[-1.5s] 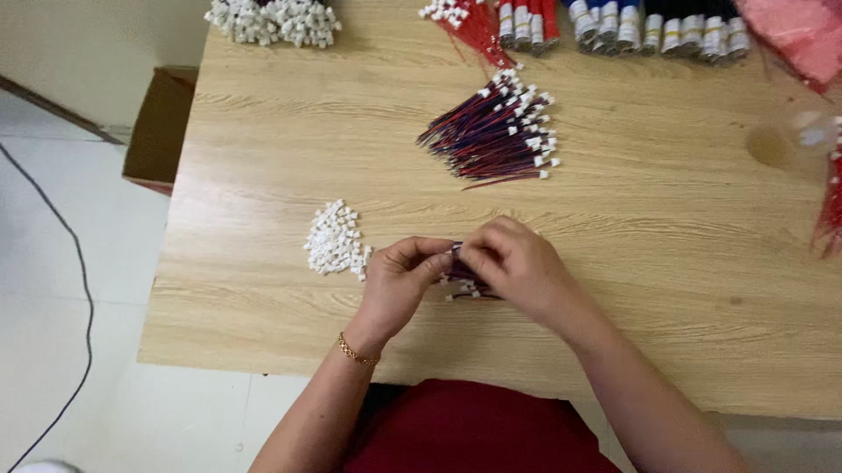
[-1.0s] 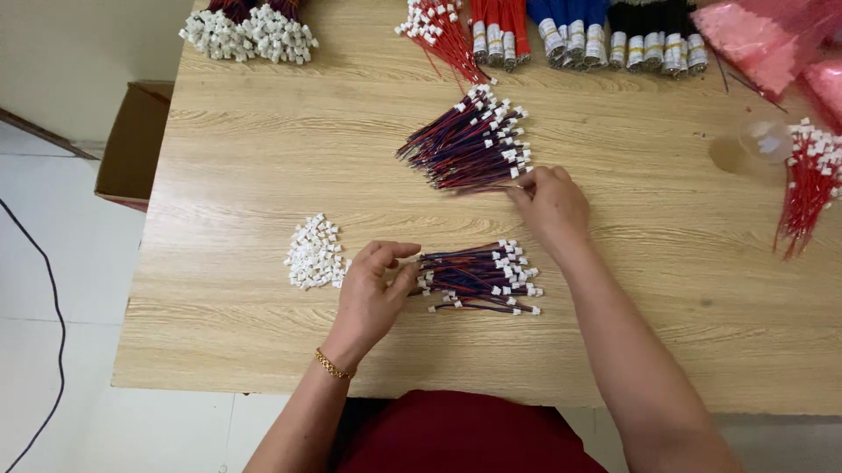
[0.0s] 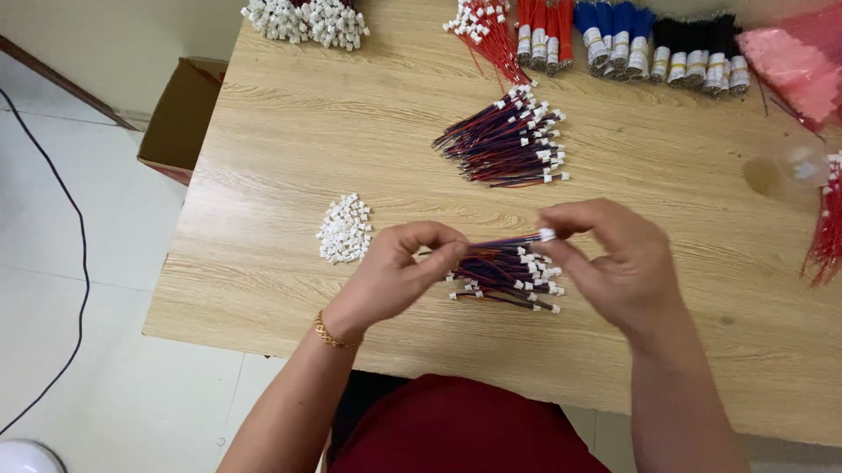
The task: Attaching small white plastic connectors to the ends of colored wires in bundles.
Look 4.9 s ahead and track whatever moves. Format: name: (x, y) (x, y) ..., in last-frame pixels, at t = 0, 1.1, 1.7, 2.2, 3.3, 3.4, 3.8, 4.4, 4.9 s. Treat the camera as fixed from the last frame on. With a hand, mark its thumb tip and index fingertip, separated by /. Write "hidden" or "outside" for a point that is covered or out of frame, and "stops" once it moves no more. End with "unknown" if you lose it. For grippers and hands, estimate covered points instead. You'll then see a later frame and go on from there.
red and blue wire pair with white plug: (505, 240) (483, 246) (482, 246) (471, 245) (469, 252) (465, 253) (477, 263) (483, 263) (491, 262)
small white plastic connector: hidden hidden hidden hidden hidden hidden hidden (398, 237) (451, 255)
left hand: (460, 249)/(471, 249) (438, 235)/(452, 240) (454, 245)/(458, 246) (449, 242)/(456, 244) (454, 250)/(457, 248) (448, 251)/(449, 245) (378, 247)/(371, 233) (402, 242)/(398, 236) (447, 256)/(455, 245)
right hand: (539, 242)/(544, 215) (491, 262)/(485, 258) (484, 250)/(481, 247) (470, 246)/(468, 244) (471, 258)/(470, 257) (470, 265)/(467, 266) (463, 271)/(462, 272) (467, 270)/(466, 272) (474, 268)/(476, 270)

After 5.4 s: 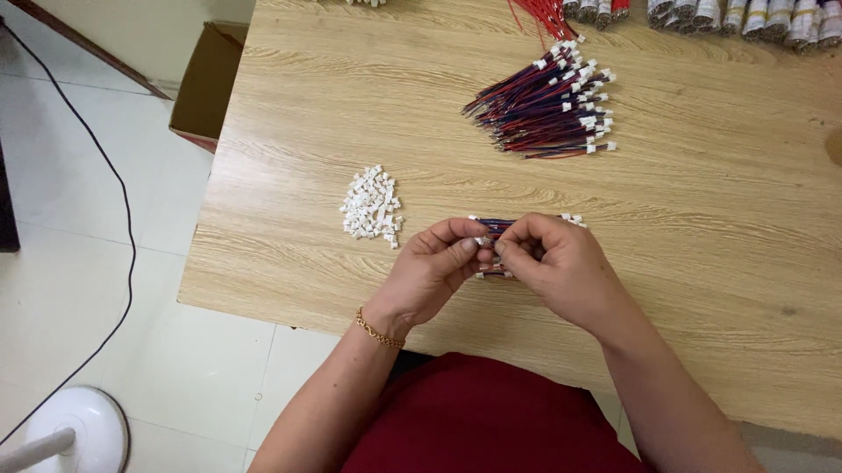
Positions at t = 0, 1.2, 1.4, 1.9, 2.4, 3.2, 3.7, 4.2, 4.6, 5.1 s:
red and blue wire pair with white plug: (521, 246) (517, 242) (516, 243) (512, 240) (512, 241) (522, 223) hidden hidden hidden hidden
red and blue wire pair with white plug: (567, 154) (567, 154) (567, 154) (567, 154) (567, 154) (554, 154) (529, 191) (517, 243) (523, 227) (503, 251)
left hand: (476, 242)/(485, 230) (479, 234)/(484, 223) (479, 234)/(484, 223) (477, 236)/(482, 225) (482, 238)/(486, 227) (474, 236)/(481, 222) (507, 222)/(504, 177) (518, 243)/(526, 248) (469, 238)/(475, 241) (484, 242)/(488, 242)
right hand: (499, 253)/(501, 255) (500, 249)/(496, 240) (498, 252)/(494, 241) (501, 240)/(509, 240) (494, 239)/(500, 240) (583, 164)/(591, 154) (567, 206)/(573, 200) (518, 258)/(518, 239) (584, 225)/(592, 212) (504, 252)/(500, 248)

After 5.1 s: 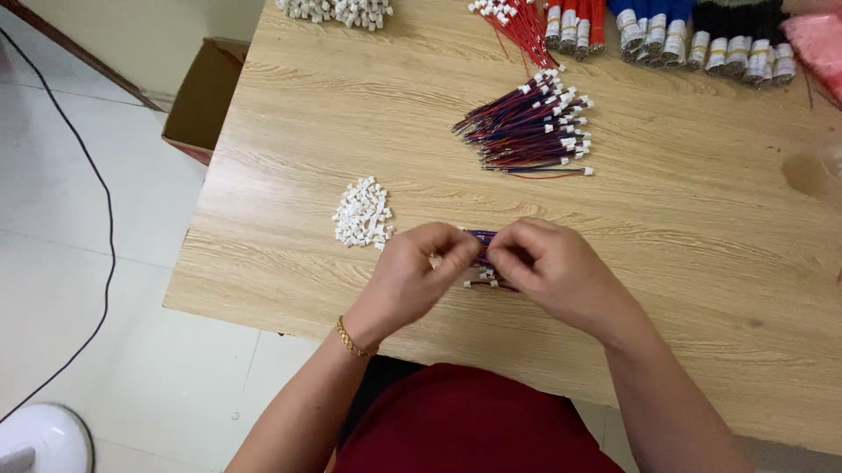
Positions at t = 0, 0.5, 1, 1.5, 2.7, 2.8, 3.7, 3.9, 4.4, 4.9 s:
red and blue wire pair with white plug: (492, 251) (497, 253) (476, 264) (505, 251) (510, 256) stops
left hand: (474, 245)/(477, 246) (472, 244)/(476, 246) (468, 267)/(469, 260) (390, 222)/(382, 213) (471, 257)/(480, 248) (471, 255)/(480, 252) (464, 247)/(469, 243) (468, 249)/(473, 242) (468, 257)/(479, 243) (467, 256)/(477, 247)

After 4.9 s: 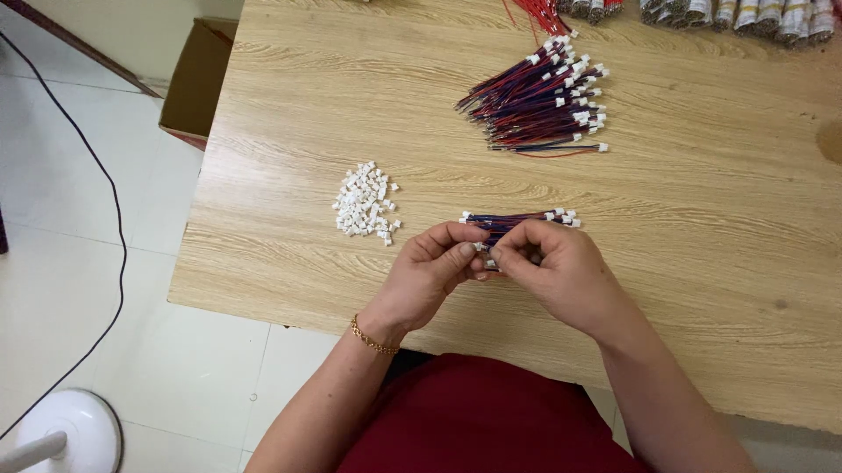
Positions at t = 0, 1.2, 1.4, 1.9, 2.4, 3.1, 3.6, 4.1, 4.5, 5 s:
red and blue wire pair with white plug: (518, 252) (518, 253) (515, 246) (511, 244) (509, 243) (513, 244) (517, 216) hidden hidden hidden
red and blue wire pair with white plug: (556, 151) (556, 151) (556, 151) (556, 151) (556, 151) (556, 151) (549, 151) (547, 179) (522, 237) (524, 239)
left hand: (472, 245)/(483, 235) (482, 250)/(488, 241) (479, 238)/(485, 230) (473, 231)/(484, 224) (474, 234)/(485, 224) (483, 234)/(491, 227) (471, 225)/(478, 211) (508, 230)/(506, 184) (516, 245)/(530, 239) (503, 248)/(512, 245)
right hand: (495, 257)/(494, 259) (496, 257)/(497, 257) (499, 246)/(498, 247) (491, 251)/(493, 247) (497, 233)/(502, 243) (492, 239)/(498, 238) (597, 161)/(600, 150) (598, 202)/(596, 189) (539, 248)/(530, 231) (534, 237)/(542, 211)

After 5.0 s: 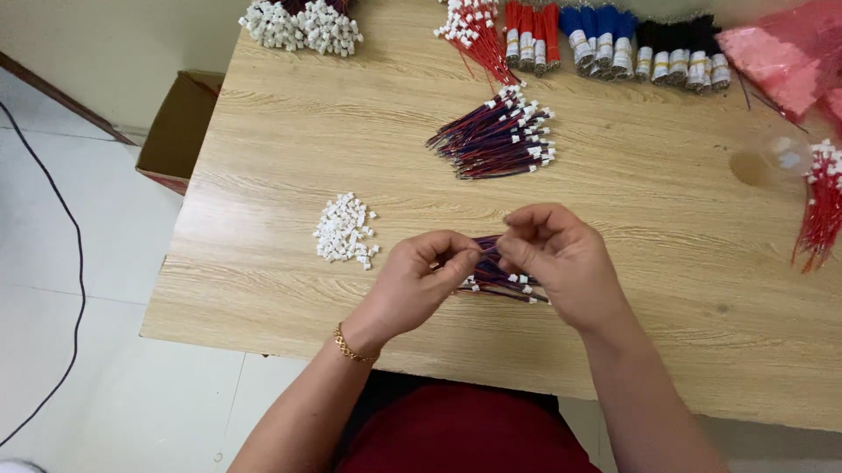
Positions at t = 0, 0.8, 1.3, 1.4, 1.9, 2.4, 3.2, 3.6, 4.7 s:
red and blue wire pair with white plug: (495, 247) (495, 235) (464, 253) (461, 249) (467, 251) (461, 253) (482, 234) (485, 248) (489, 261)
small white plastic connector: hidden hidden hidden hidden hidden hidden hidden (427, 233) (457, 261)
left hand: (477, 255)/(484, 253) (447, 247)/(447, 252) (447, 254)/(447, 258) (438, 244)/(444, 251) (443, 250)/(446, 247) (442, 256)/(441, 253) (381, 216)/(381, 213) (427, 243)/(424, 233) (455, 259)/(458, 256)
right hand: (503, 245)/(508, 223) (542, 231)/(554, 205) (462, 253)/(459, 256) (463, 259)/(457, 259) (463, 257)/(462, 258) (463, 254)/(455, 249) (462, 239)/(462, 239) (462, 254)/(463, 251) (468, 265)/(468, 265)

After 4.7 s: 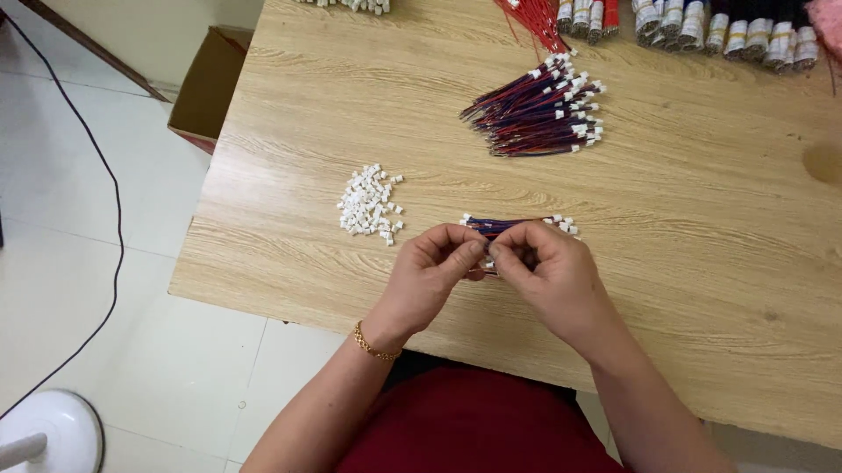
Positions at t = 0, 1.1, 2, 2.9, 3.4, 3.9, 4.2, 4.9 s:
red and blue wire pair with white plug: (518, 251) (521, 249) (523, 251) (522, 251) (520, 246) (520, 246) (518, 246) (520, 217)
left hand: (480, 244)/(484, 240) (480, 245)/(489, 233) (478, 248)/(486, 236) (489, 250)/(497, 241) (481, 238)/(490, 226) (484, 240)/(492, 228) (489, 242)/(495, 230) (484, 225)/(492, 209)
right hand: (495, 252)/(494, 252) (500, 254)/(500, 253) (502, 255)/(503, 257) (495, 251)/(497, 257) (502, 249)/(503, 243) (506, 240)/(509, 243) (503, 238)/(508, 242) (566, 150)/(580, 155)

